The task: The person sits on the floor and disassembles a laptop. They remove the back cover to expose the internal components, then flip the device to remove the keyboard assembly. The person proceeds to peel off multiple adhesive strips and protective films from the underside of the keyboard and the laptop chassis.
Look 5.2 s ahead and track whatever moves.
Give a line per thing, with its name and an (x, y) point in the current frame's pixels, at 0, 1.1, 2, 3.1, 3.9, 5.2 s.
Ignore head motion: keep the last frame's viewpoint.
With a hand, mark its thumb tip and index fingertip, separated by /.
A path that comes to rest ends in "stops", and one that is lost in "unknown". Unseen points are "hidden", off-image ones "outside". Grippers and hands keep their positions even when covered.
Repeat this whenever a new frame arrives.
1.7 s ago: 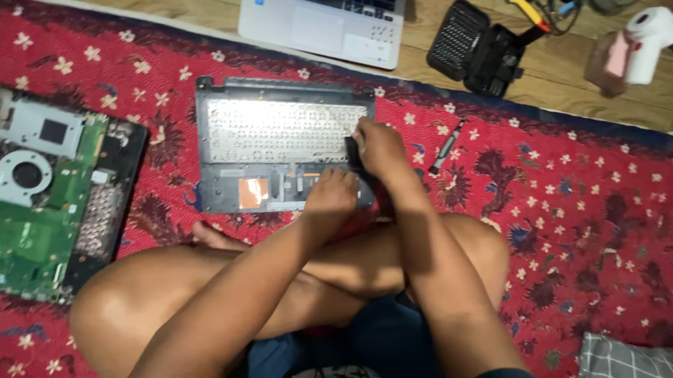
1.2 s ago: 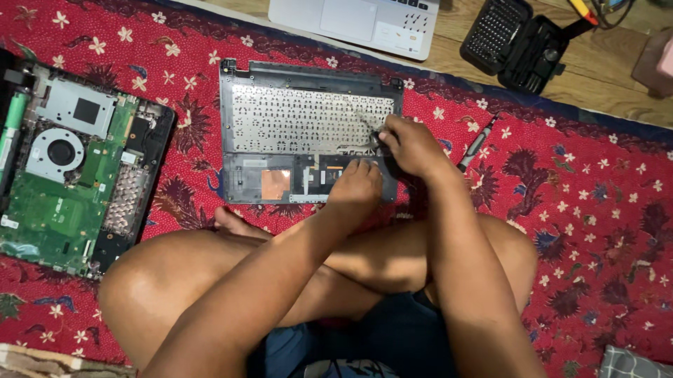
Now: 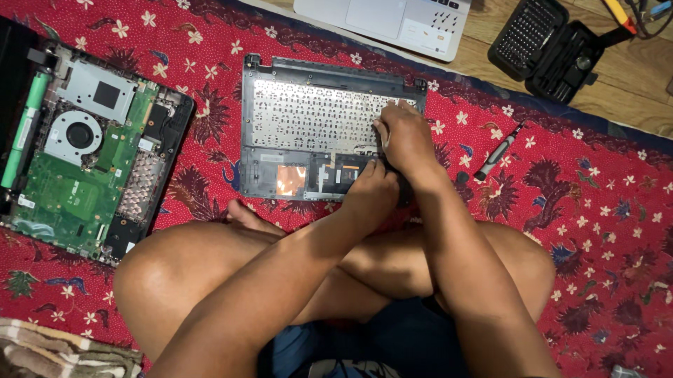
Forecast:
gray laptop keyboard assembly with metal backplate: (330, 130) (334, 138) (329, 137) (320, 137) (316, 142) (318, 143)
clear adhesive plastic film: (375, 128) hidden (356, 125) (349, 128) (383, 124) (384, 142)
left hand: (390, 189)/(385, 183) (340, 166)/(333, 144) (315, 134)/(319, 106) (331, 125)/(339, 118) (329, 127)/(335, 123) (332, 119)/(328, 119)
right hand: (375, 120)/(383, 120) (380, 119)/(386, 101) (364, 109)/(363, 109) (354, 124)/(358, 115) (349, 36)/(360, 21) (387, 135)/(395, 131)

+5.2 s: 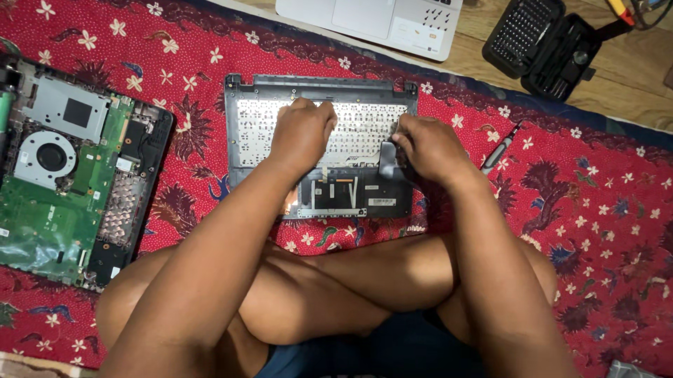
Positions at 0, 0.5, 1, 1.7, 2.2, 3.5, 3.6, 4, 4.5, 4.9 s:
clear adhesive plastic film: (390, 145) (378, 140) (374, 146) (372, 147) (371, 151) (373, 153) (372, 154) (381, 147) (385, 141) (392, 143)
left hand: (334, 122)/(330, 121) (328, 135)/(328, 132) (326, 134)/(325, 133) (329, 144)/(327, 135) (347, 147)/(358, 109) (341, 144)/(350, 140) (341, 145)/(352, 140) (343, 149)/(356, 135) (363, 154)/(379, 118) (371, 147)/(370, 147)
right hand: (393, 138)/(401, 133) (395, 145)/(400, 141) (385, 149)/(389, 145) (390, 160)/(392, 153) (391, 164)/(387, 160) (389, 166)/(388, 164) (390, 166)/(391, 164) (401, 160)/(398, 150) (396, 149)/(393, 146) (400, 150)/(396, 137)

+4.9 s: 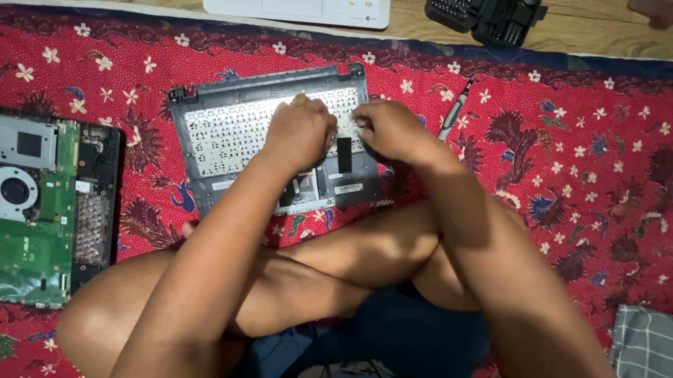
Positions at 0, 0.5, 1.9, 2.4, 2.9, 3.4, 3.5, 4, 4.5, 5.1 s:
clear adhesive plastic film: (350, 126) (348, 134) (332, 140) (337, 142) (331, 136) (317, 137) (317, 137) (314, 142) (321, 150) (329, 178)
left hand: (329, 134)/(329, 134) (337, 138)/(330, 136) (315, 141)/(318, 129) (312, 148)/(315, 144) (310, 140)/(319, 130) (294, 139)/(292, 136) (296, 146)/(293, 142) (296, 143)/(297, 140) (302, 157)/(302, 144) (290, 179)/(289, 181)
right hand: (361, 131)/(355, 118) (355, 136)/(360, 135) (354, 150)/(353, 142) (354, 154)/(354, 147) (352, 150)/(352, 129) (342, 150)/(338, 133) (333, 141)/(334, 130) (327, 146)/(333, 143) (335, 149)/(344, 143) (360, 178)/(342, 170)

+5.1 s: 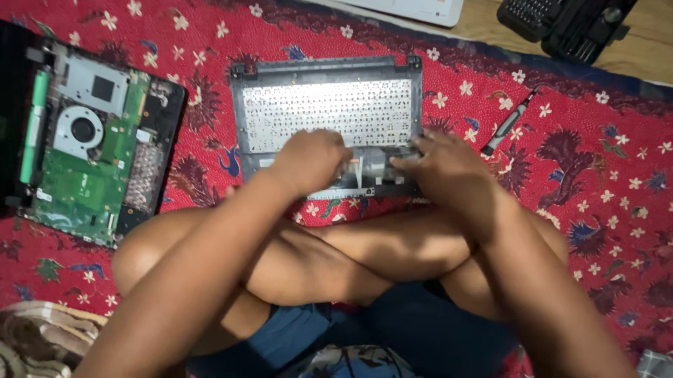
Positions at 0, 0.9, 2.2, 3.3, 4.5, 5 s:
gray laptop keyboard assembly with metal backplate: (327, 128) (327, 134) (341, 106) (329, 116) (337, 118) (339, 119)
clear adhesive plastic film: (375, 168) (390, 185) (401, 170) (400, 165) (397, 187) (397, 186)
left hand: (338, 164)/(336, 165) (380, 197)/(379, 158) (373, 179)/(399, 158) (368, 176)/(391, 157) (371, 185)/(394, 170) (371, 186)/(393, 170)
right hand: (407, 171)/(391, 161) (418, 157)/(414, 155) (451, 141)/(446, 128) (439, 144)/(449, 140) (407, 146)/(410, 140) (422, 148)/(423, 145)

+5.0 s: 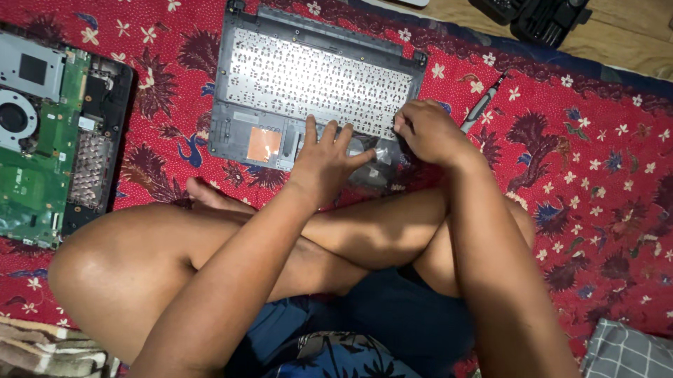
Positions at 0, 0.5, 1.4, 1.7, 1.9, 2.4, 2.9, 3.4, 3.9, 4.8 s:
clear adhesive plastic film: (375, 167) (373, 167) (383, 148) (372, 132) (370, 111) (367, 108) (369, 141) (369, 141) (369, 138) (368, 129)
left hand: (349, 167)/(371, 150) (350, 172)/(375, 150) (372, 150)/(369, 116) (373, 142)/(361, 84) (350, 112)/(346, 77) (346, 86)/(345, 84) (347, 141)/(349, 115) (341, 150)/(352, 129) (352, 146)/(354, 132) (353, 129)/(357, 113)
right hand: (400, 127)/(401, 124) (427, 137)/(429, 134) (396, 117)/(399, 117) (404, 102)/(404, 103) (412, 95)/(411, 93) (415, 92)/(414, 92) (393, 113)/(394, 117) (400, 128)/(399, 132) (405, 124)/(400, 125) (395, 132)/(394, 134)

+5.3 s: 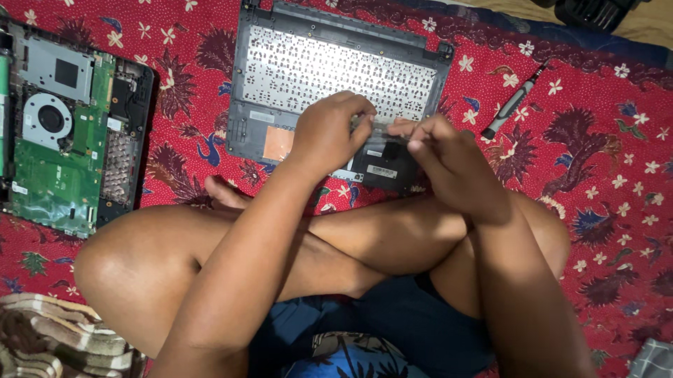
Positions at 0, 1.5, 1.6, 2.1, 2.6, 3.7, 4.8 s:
clear adhesive plastic film: (383, 130) (395, 142) (398, 139) (411, 121) (418, 124) stops
left hand: (369, 120)/(369, 118) (369, 60)/(371, 58) (377, 79)/(379, 77) (405, 112)/(410, 107) (416, 124)/(424, 112) (422, 120)/(421, 111) (417, 122)/(428, 101)
right hand: (413, 142)/(413, 143) (388, 180)/(381, 168) (403, 159)/(396, 158) (420, 124)/(419, 122) (425, 122)/(419, 119) (446, 120)/(427, 113) (432, 120)/(414, 118)

